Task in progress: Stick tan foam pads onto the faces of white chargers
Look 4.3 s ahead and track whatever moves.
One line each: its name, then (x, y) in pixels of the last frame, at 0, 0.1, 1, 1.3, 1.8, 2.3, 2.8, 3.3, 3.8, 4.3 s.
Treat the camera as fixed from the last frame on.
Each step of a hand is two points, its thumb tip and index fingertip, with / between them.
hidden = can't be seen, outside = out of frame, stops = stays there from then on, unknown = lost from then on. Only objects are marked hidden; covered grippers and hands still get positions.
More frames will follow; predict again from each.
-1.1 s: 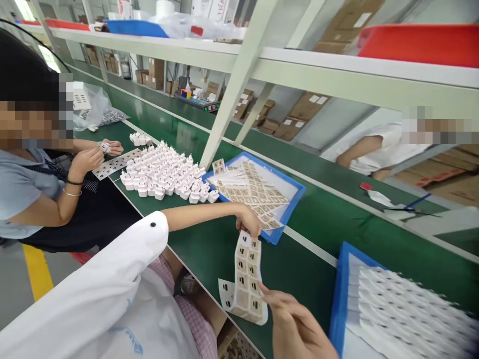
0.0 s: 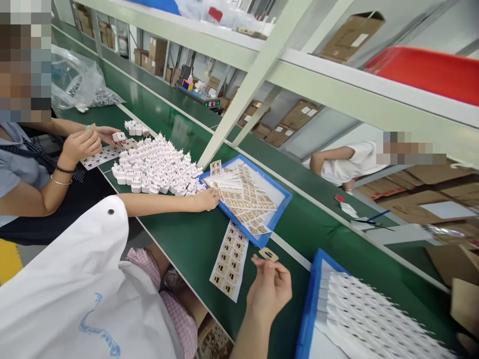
tan foam pad: (268, 255) (272, 269) (256, 304) (255, 308) (242, 298) (239, 295) (237, 294) (235, 291) (231, 285) hidden
white USB charger: (213, 209) (213, 210) (242, 274) (249, 280) (248, 272) (245, 272) (245, 274) (244, 276) (239, 277) (243, 285)
left hand: (219, 211)/(221, 203) (213, 216)/(218, 208) (230, 301)/(248, 278) (231, 302)/(252, 289) (236, 300)/(252, 287) (235, 301)/(251, 288) (236, 299)/(248, 289) (233, 303)/(245, 287) (228, 281)/(240, 281) (219, 265)/(236, 285)
right hand: (266, 260)/(267, 265) (271, 272)/(269, 278) (264, 306)/(251, 321) (264, 311)/(252, 325) (250, 303)/(248, 323) (246, 301)/(246, 322) (244, 304)/(241, 320) (239, 301)/(239, 318) (225, 282)/(237, 307) (238, 277)/(237, 298)

